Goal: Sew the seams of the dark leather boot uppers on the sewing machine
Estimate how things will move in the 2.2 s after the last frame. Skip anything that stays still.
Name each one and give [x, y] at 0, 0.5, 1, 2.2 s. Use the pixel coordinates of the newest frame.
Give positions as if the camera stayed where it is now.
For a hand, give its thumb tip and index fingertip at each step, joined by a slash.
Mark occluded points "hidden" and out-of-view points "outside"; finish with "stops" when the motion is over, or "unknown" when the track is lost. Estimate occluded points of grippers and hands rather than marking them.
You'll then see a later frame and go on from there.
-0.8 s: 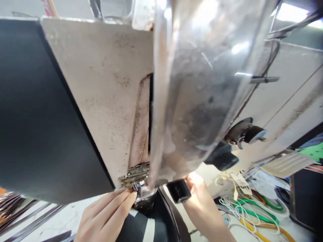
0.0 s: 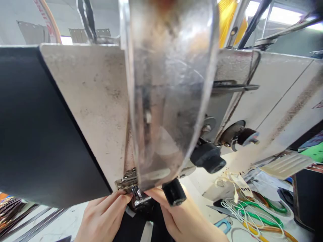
dark leather boot upper with white stripe: [144, 224] [140, 230] [123, 241] outside
left hand: [124, 198]/[132, 200] [108, 186]/[103, 198] [104, 210]/[109, 192] [121, 227]/[133, 235]
right hand: [164, 197]/[145, 200] [176, 221]/[161, 229] [135, 235]/[134, 235] [142, 214]/[140, 221]

